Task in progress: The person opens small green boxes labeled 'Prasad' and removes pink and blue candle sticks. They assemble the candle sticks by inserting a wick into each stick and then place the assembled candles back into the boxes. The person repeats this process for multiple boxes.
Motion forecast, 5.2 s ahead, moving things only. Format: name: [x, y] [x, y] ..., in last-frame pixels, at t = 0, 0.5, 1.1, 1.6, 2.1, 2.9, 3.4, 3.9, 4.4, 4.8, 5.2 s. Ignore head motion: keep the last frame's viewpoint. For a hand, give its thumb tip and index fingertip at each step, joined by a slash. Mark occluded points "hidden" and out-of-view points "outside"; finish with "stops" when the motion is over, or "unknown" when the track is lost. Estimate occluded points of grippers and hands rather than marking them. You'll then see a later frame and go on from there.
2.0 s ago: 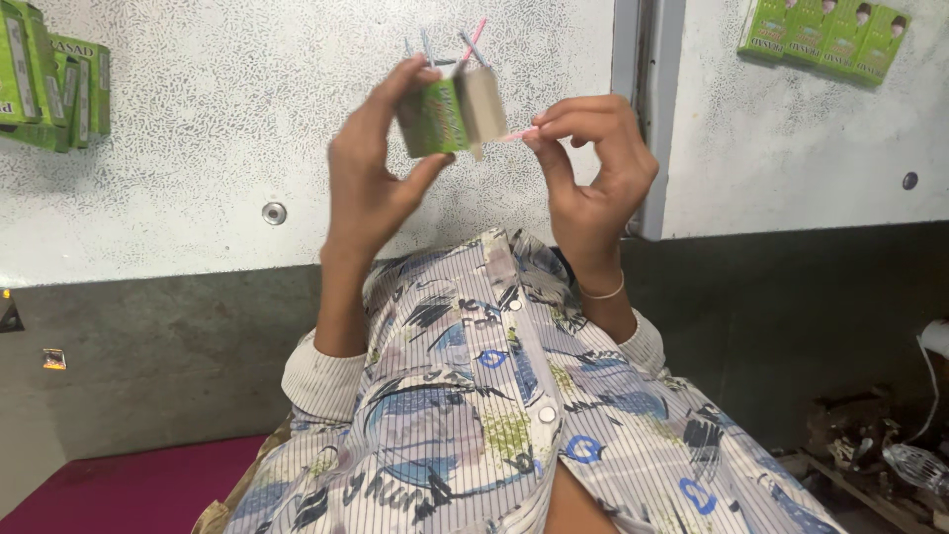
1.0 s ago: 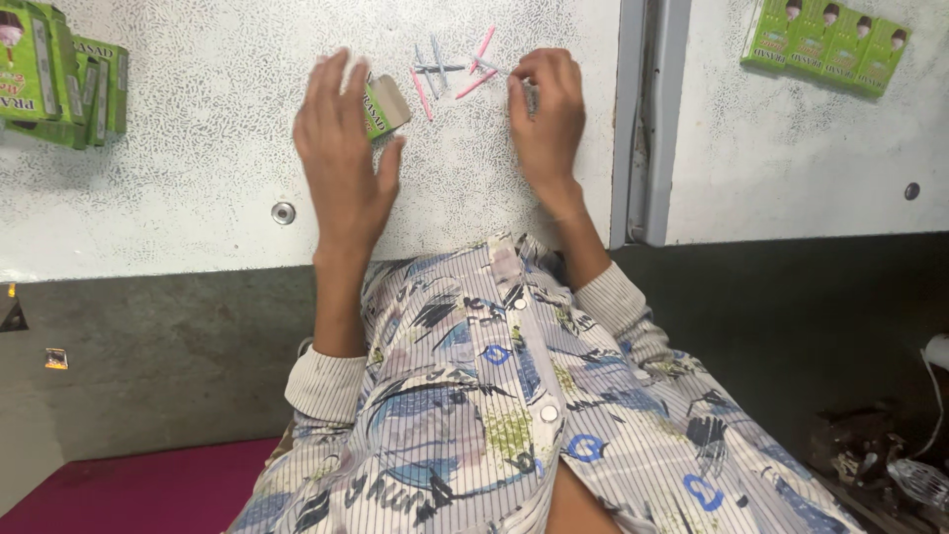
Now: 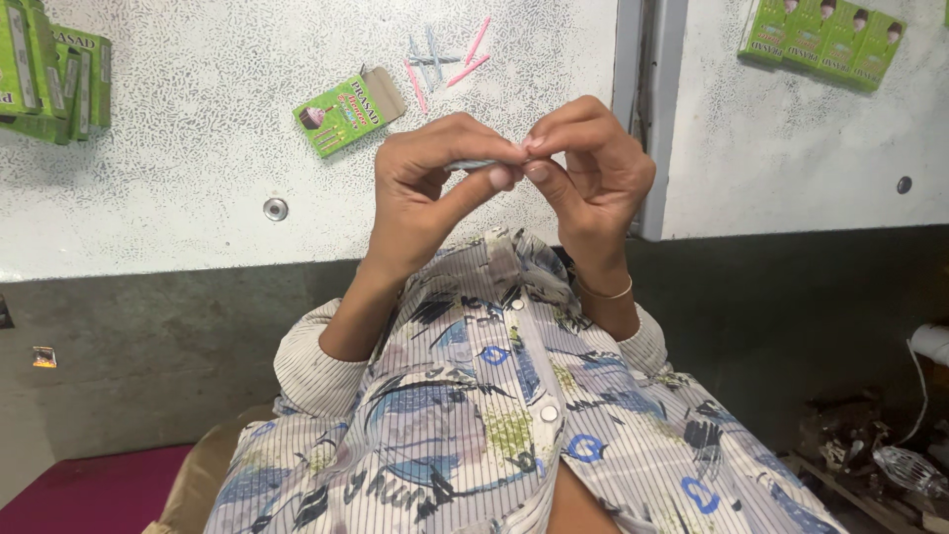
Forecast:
small green Prasad candle box: [342, 114] [342, 114] [342, 114] [410, 104] [367, 107] [377, 112] [345, 114] [345, 114] [345, 114] [400, 117] [368, 119]
blue striped candle: [482, 163] [537, 156] [530, 107] [493, 107] hidden hidden hidden hidden hidden hidden hidden
blue striped candle: [434, 52] [434, 52] [434, 52] [434, 52] [434, 52] [435, 51] [490, 124] [501, 138] [498, 111] [444, 109] hidden
left hand: [507, 175]/[514, 156] [498, 168]/[497, 151] [394, 145]/[326, 22] [443, 145]/[400, 52] [388, 140]/[351, 61] [411, 144]/[371, 66] [465, 129]/[465, 116] [469, 138]/[467, 128] [442, 144]/[381, 47] [427, 150]/[379, 59] [385, 147]/[353, 77]
right hand: [527, 162]/[542, 145] [558, 154]/[608, 125] [559, 114]/[572, 106] [511, 107]/[521, 102] [498, 81]/[486, 69] [450, 65]/[457, 64] [511, 128]/[528, 118] [523, 136]/[534, 123] [533, 106]/[555, 93] [472, 102]/[474, 100] [473, 83]/[467, 72]

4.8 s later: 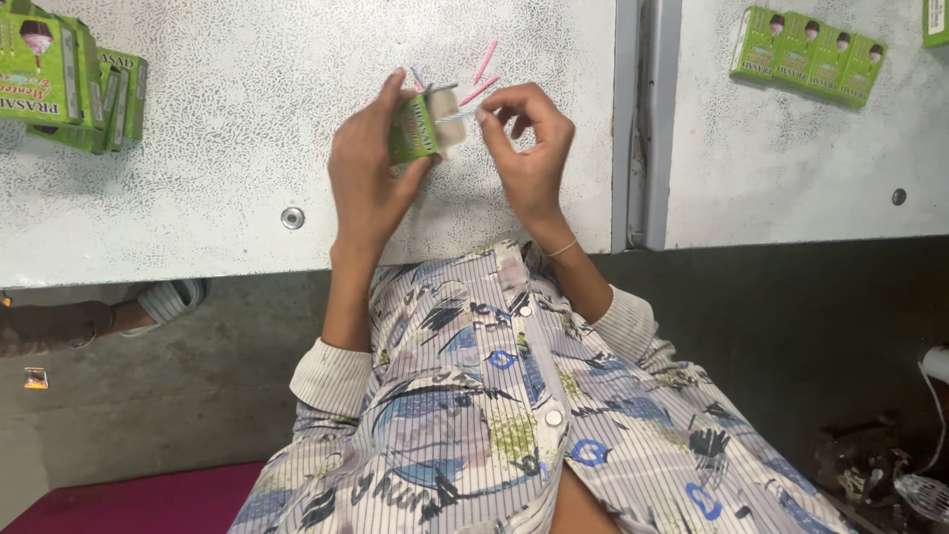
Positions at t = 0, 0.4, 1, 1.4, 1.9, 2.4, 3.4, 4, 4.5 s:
small green Prasad candle box: [415, 128] [384, 133] [368, 132] [368, 132] [368, 132] [368, 132] [403, 126] [363, 140] [363, 140]
pink candle: [477, 92] [472, 95] [521, 145] [518, 147] [522, 149] [513, 136] hidden hidden hidden
pink candle: [485, 62] [485, 62] [485, 62] [485, 62] [485, 62] [485, 62] [485, 62] [488, 125] [518, 133]
left hand: [438, 162]/[396, 77] [398, 160]/[371, 94] [492, 158]/[493, 144] [492, 160]/[485, 145] [492, 163]/[490, 146] [478, 169]/[424, 78] [414, 166]/[378, 76] [470, 159]/[473, 108] [490, 141]/[486, 125]
right hand: [481, 116]/[484, 113] [481, 101]/[475, 90] [508, 153]/[518, 136] [541, 148]/[555, 135] [545, 147]/[574, 128] [548, 133]/[574, 119] [513, 94]/[499, 71] [498, 128]/[501, 125] [541, 135]/[543, 123]

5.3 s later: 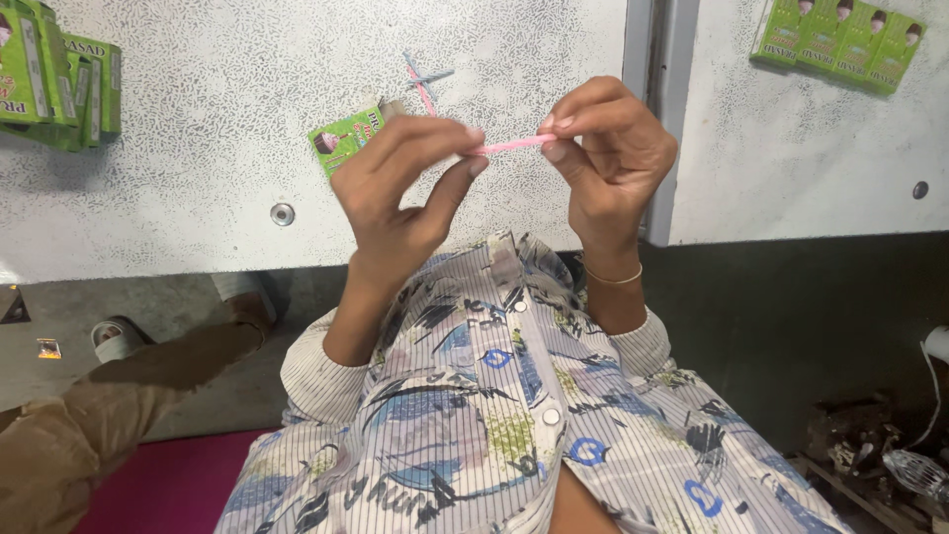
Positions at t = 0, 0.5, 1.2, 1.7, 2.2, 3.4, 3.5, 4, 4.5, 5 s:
small green Prasad candle box: [348, 139] [402, 123] [391, 138] [369, 150] stops
pink candle: [515, 144] [461, 123] hidden hidden hidden hidden hidden hidden hidden hidden
blue striped candle: [432, 77] [432, 77] [430, 78] [476, 56] [461, 76] [542, 56] [586, 35] [622, 73] [597, 117] [546, 166]
left hand: [488, 159]/[474, 128] [418, 157]/[396, 66] [409, 172]/[385, 91] [466, 103]/[456, 47] [419, 172]/[403, 154] [522, 92]/[483, 44] [557, 55]/[548, 22] [591, 91]/[596, 78] [565, 137]/[566, 125] [522, 187]/[521, 177]
right hand: [540, 136]/[561, 127] [482, 114]/[483, 111] [452, 79]/[452, 75] [488, 68]/[487, 61] [476, 70]/[484, 66] [564, 51]/[573, 32] [594, 50]/[604, 32] [624, 78]/[639, 61] [609, 109]/[624, 91] [565, 139]/[569, 138]

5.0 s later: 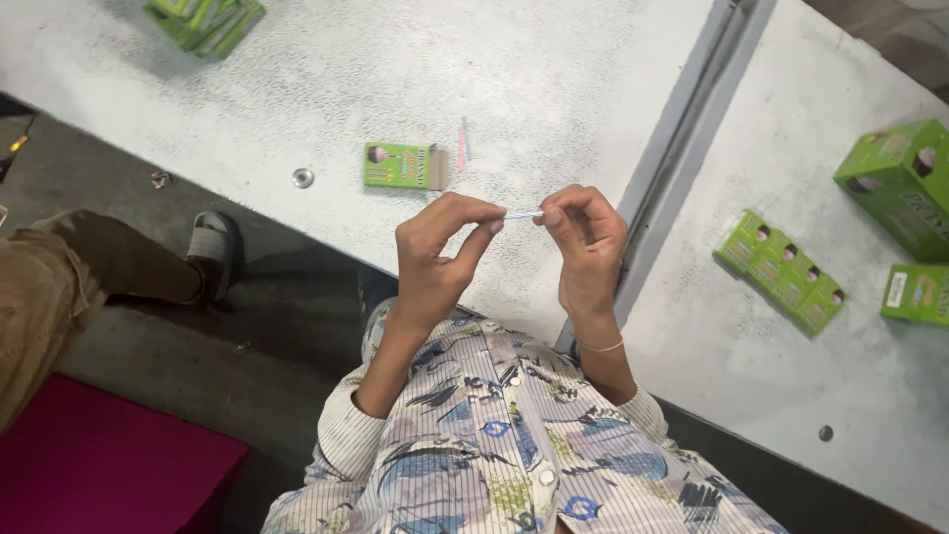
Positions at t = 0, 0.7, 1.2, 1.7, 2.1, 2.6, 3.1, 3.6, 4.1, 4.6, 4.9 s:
small green Prasad candle box: [399, 165] [399, 165] [399, 165] [408, 161] [425, 155] [402, 161] [393, 152] [358, 131] [358, 131] [391, 157] [398, 163]
blue striped candle: [522, 215] [426, 154] [430, 142] [474, 149] [474, 155] hidden hidden hidden hidden hidden hidden
pink candle: [461, 148] [461, 148] [461, 148] [461, 148] [461, 148] [461, 148] [461, 142] [450, 172] [453, 184] [448, 166] [434, 167]
left hand: [498, 222]/[500, 211] [394, 155]/[394, 142] [402, 144]/[404, 131] [406, 188]/[411, 106] [430, 194]/[426, 112] [395, 189]/[398, 128] [415, 167]/[404, 110] [424, 170]/[414, 146] [423, 177]/[414, 160] [404, 200]/[388, 121] [395, 196]/[390, 131]
right hand: [546, 210]/[549, 212] [452, 169]/[456, 161] [452, 151]/[459, 144] [492, 152]/[500, 139] [487, 154]/[491, 152] [470, 153]/[474, 147] [465, 150]/[469, 150] [468, 172]/[480, 169] [469, 188]/[485, 185] [467, 168]/[473, 160] [441, 166]/[446, 164]

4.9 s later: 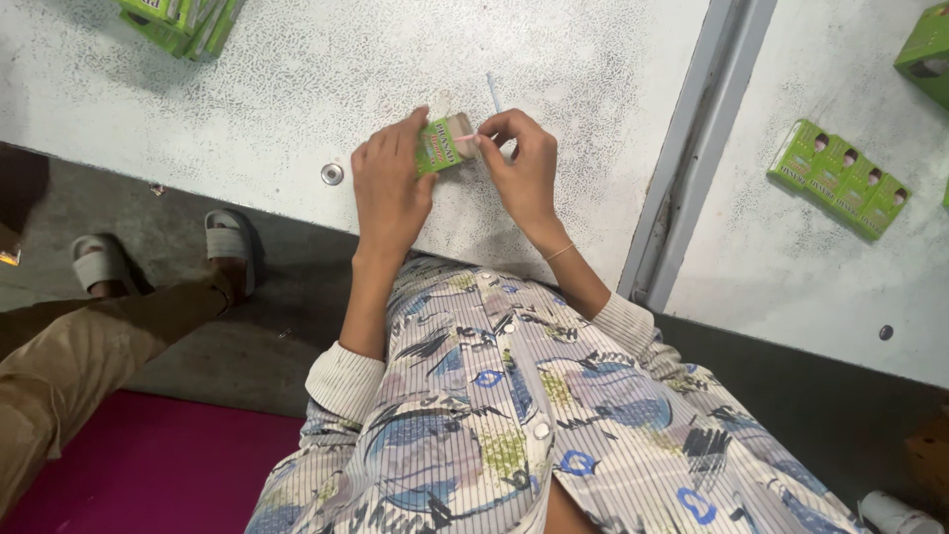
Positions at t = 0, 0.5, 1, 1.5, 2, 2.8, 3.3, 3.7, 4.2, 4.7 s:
small green Prasad candle box: [436, 145] [449, 146] [435, 148] [435, 148] [435, 148] [452, 145] [473, 154] [477, 166] [487, 166] [493, 170]
blue striped candle: [494, 93] [493, 92] [504, 133] [519, 158] [525, 158] [502, 141] hidden hidden hidden hidden
left hand: [434, 178]/[421, 111] [450, 179]/[440, 114] [488, 143]/[482, 111] [499, 165]/[492, 148] [498, 166]/[494, 152] [468, 176]/[452, 99] [498, 173]/[487, 117] [504, 186]/[494, 145] [510, 194]/[493, 129] [505, 197]/[497, 124]
right hand: [477, 138]/[482, 134] [498, 109]/[507, 106] [525, 139]/[534, 137] [538, 163]/[553, 144] [557, 159]/[548, 154] [525, 130]/[528, 120] [503, 150]/[512, 132] [522, 186]/[511, 154] [515, 189]/[543, 137] [521, 170]/[536, 152]

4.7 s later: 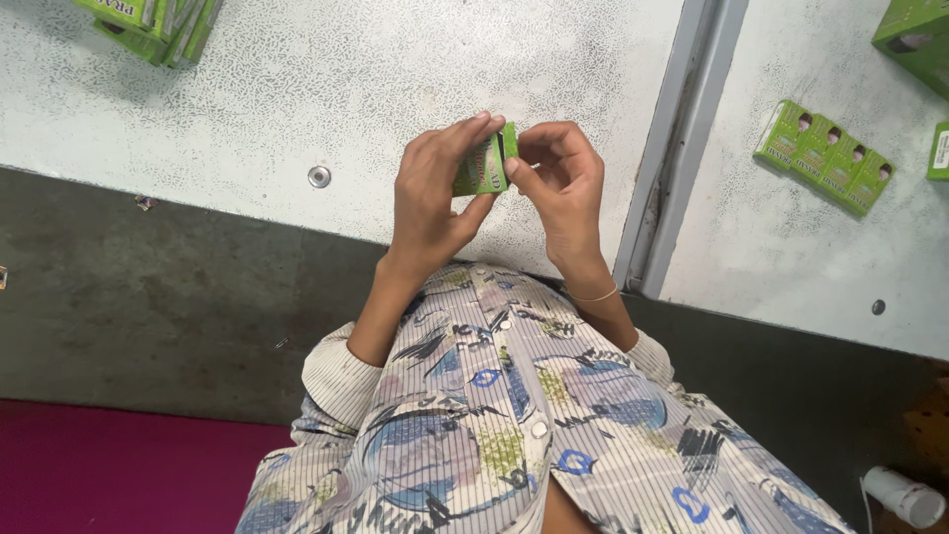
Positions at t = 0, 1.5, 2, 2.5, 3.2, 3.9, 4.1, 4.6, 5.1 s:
small green Prasad candle box: [480, 163] [456, 150] hidden hidden [256, 66] stops
small green Prasad candle box: [781, 133] [781, 133] [781, 133] [780, 135] [787, 130] [542, 105] [541, 112] [549, 106] [562, 83]
left hand: [493, 190]/[481, 116] [460, 168]/[459, 120] unknown
right hand: [509, 162]/[522, 143] [503, 182]/[494, 136] [720, 154]/[747, 131] [744, 175]/[792, 139] [766, 146]/[809, 137] [670, 154]/[720, 88] [613, 164]/[627, 116] [549, 143]/[551, 101] [562, 111]/[586, 71]

